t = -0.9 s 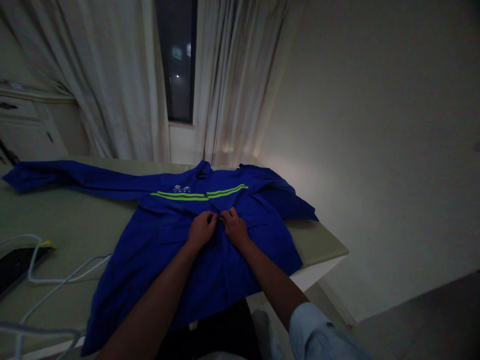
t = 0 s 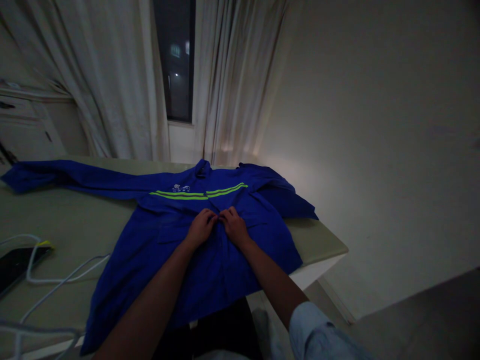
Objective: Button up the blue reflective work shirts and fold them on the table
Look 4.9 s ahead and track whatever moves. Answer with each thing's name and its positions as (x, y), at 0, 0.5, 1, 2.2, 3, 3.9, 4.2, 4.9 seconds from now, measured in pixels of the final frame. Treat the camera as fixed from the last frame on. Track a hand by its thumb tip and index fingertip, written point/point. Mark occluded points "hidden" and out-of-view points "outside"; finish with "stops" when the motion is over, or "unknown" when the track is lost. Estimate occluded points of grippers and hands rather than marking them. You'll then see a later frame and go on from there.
left hand: (216, 216)/(218, 219) (216, 218)/(217, 219) (215, 218)/(216, 217) (217, 216)/(215, 218) (217, 217)/(217, 219) (215, 217)/(216, 219) (214, 216)/(214, 218) (213, 216)/(214, 210)

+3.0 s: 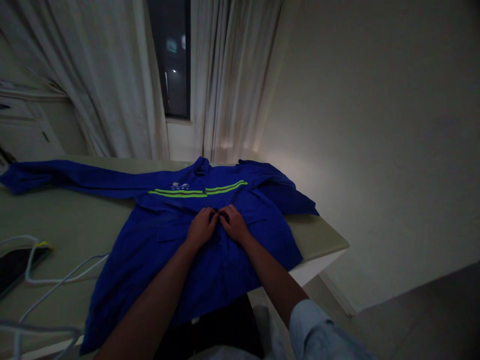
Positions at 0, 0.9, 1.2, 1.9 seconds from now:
left hand: (216, 214)/(216, 217) (215, 214)/(215, 216) (213, 214)/(214, 216) (213, 213)/(213, 207)

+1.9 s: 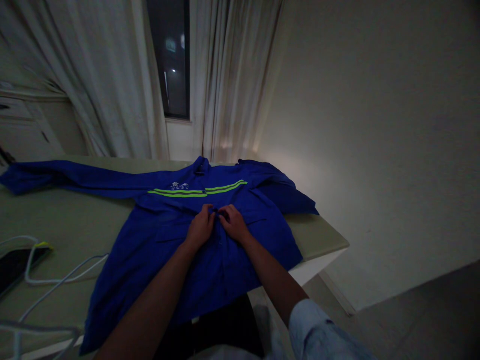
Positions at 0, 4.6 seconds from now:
right hand: (220, 217)/(217, 213) (213, 163)/(208, 158)

